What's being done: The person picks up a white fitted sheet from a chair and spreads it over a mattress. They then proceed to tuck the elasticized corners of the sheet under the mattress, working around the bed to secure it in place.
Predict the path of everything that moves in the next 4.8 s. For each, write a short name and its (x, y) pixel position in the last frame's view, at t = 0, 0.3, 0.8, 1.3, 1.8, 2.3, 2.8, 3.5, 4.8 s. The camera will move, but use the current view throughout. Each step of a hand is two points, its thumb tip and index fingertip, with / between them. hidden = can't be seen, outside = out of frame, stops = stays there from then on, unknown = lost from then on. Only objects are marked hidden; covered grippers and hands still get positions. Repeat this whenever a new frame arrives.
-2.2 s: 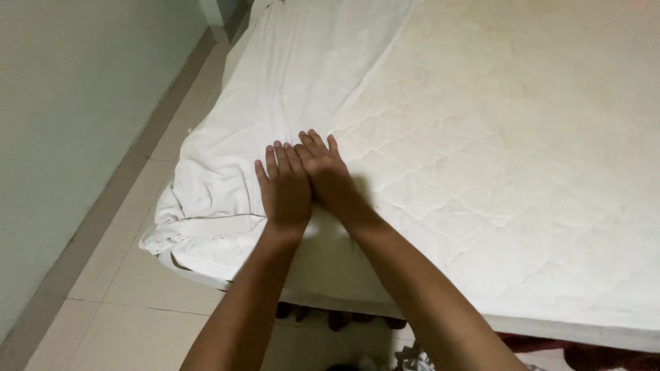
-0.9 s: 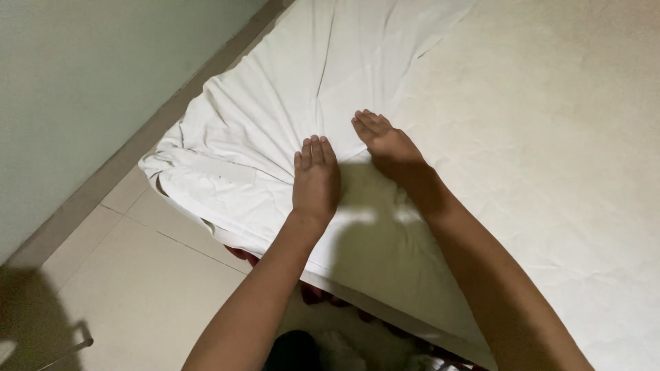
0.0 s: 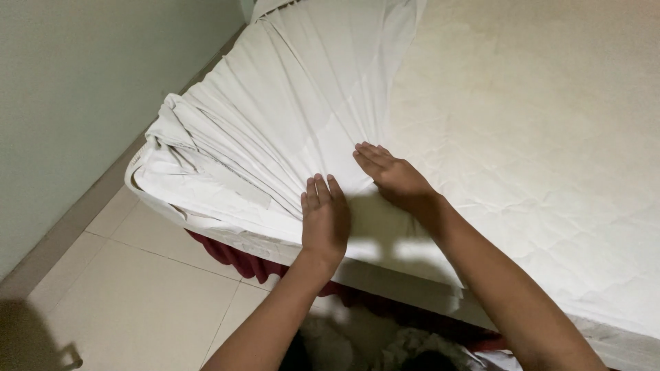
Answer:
white fitted sheet: (294, 88) (301, 88) (301, 90) (300, 92) (312, 97) (326, 99) (328, 92) (318, 68) (362, 47)
left hand: (343, 202)/(327, 178) (350, 197)/(335, 171) (388, 152)/(375, 131) (394, 160)/(384, 138) (401, 197)/(391, 171) (401, 201)/(396, 172) (399, 193)/(397, 161) (403, 184)/(393, 158) (452, 166)/(433, 152)
right hand: (384, 172)/(357, 152) (391, 169)/(364, 147) (392, 139)/(377, 115) (405, 134)/(386, 113) (430, 169)/(407, 149) (434, 176)/(413, 155) (428, 148)/(408, 135) (430, 147)/(409, 128) (442, 140)/(426, 131)

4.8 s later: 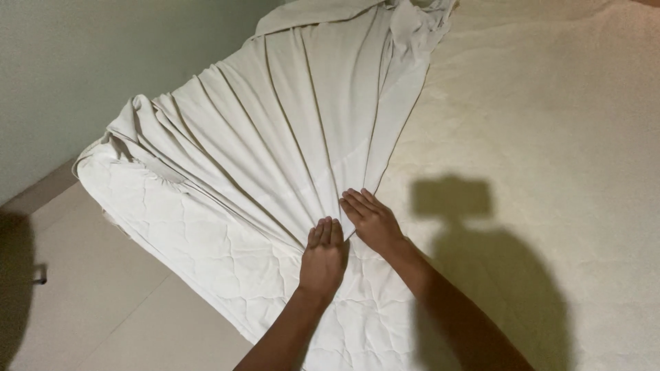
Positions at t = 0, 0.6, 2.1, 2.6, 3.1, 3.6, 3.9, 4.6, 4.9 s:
white fitted sheet: (299, 108) (297, 123) (291, 132) (278, 136) (285, 136) (271, 131) (278, 132) (281, 135) (284, 143)
left hand: (345, 241)/(334, 222) (359, 244)/(345, 214) (386, 245)/(378, 215) (400, 230)/(387, 208) (433, 264)/(409, 232) (420, 233)/(410, 202) (410, 230)/(398, 203) (414, 235)/(399, 207) (431, 269)/(417, 239)
right hand: (359, 211)/(344, 198) (396, 215)/(384, 194) (405, 205)/(391, 190) (410, 205)/(391, 188) (455, 239)/(440, 220) (429, 201)/(417, 186) (430, 207)/(421, 180) (443, 211)/(417, 189) (459, 243)/(438, 210)

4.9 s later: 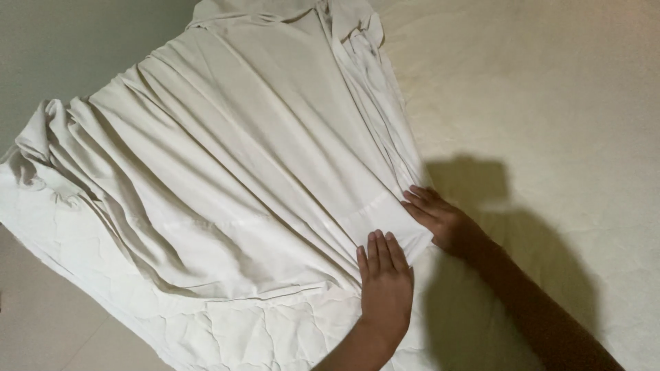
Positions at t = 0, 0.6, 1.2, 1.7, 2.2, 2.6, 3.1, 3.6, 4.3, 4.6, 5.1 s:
white fitted sheet: (242, 149) (247, 152) (258, 148) (234, 138) stops
left hand: (405, 267)/(386, 237) (397, 297)/(381, 254) (369, 321)/(347, 280) outside/(274, 328) outside outside unknown
right hand: (431, 235)/(405, 202) (439, 257)/(404, 222) (404, 290)/(394, 249) (324, 355)/(344, 303) outside outside unknown

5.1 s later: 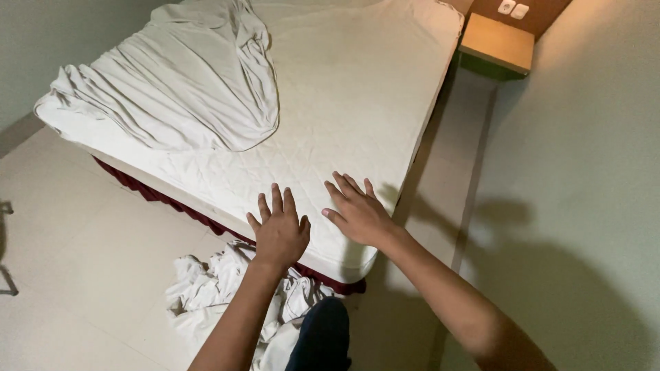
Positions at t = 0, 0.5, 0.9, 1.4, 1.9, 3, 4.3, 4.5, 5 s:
left hand: (306, 220)/(285, 190) (338, 200)/(314, 177) (374, 167)/(349, 146) (408, 133)/(382, 123) (402, 117)/(375, 111) (368, 67)/(349, 65) (314, 68)/(300, 66) (306, 71)/(293, 68) (293, 63)/(282, 58)
right hand: (323, 210)/(329, 182) (362, 181)/(360, 156) (408, 141)/(402, 120) (425, 111)/(412, 95) (417, 92)/(401, 79) (365, 42)/(354, 34) (311, 64)/(300, 57) (306, 65)/(297, 59) (290, 60)/(280, 50)

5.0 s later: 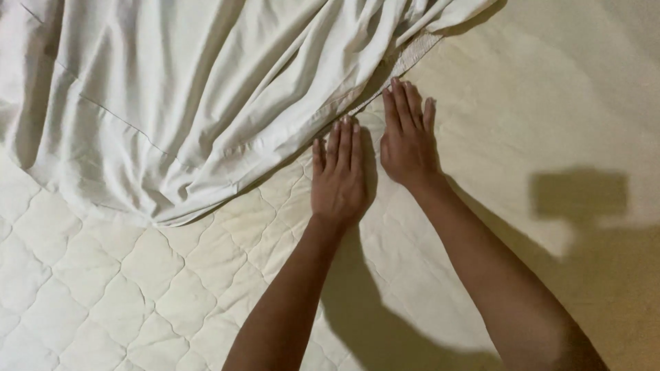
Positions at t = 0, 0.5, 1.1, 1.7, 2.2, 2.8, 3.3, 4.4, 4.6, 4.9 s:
white fitted sheet: (186, 67) (203, 64) (194, 78) outside hidden outside outside outside outside outside
left hand: (365, 162)/(355, 125) (349, 144)/(343, 115) (374, 315)/(373, 298) outside outside outside outside outside outside outside
right hand: (384, 133)/(390, 90) (370, 125)/(367, 102) (408, 298)/(403, 288) outside outside outside outside outside outside outside

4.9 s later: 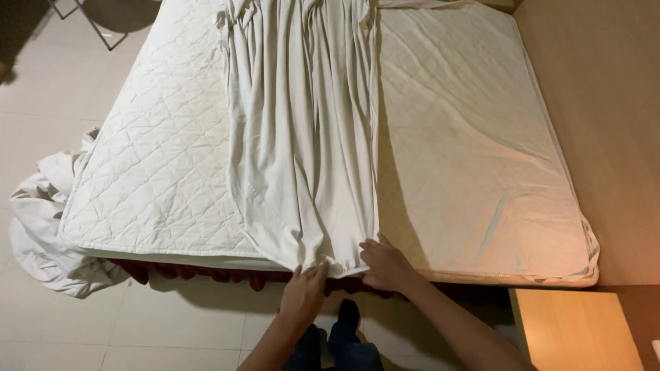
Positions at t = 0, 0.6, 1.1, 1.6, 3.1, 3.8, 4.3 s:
white fitted sheet: (304, 124) (308, 122) (312, 126) (306, 126) (305, 101) (252, 96) (212, 80)
left hand: (322, 280)/(322, 261) (302, 286)/(294, 287) (304, 282)/(304, 275) (312, 301)/(312, 280) (292, 272)/(291, 247) (163, 262)/(170, 232) (86, 229)/(100, 197)
right hand: (363, 276)/(364, 256) (374, 257)/(368, 236) (370, 270)/(357, 258) (365, 301)/(356, 286) (346, 264)/(333, 244) (239, 273)/(229, 258) (177, 258)/(175, 253)

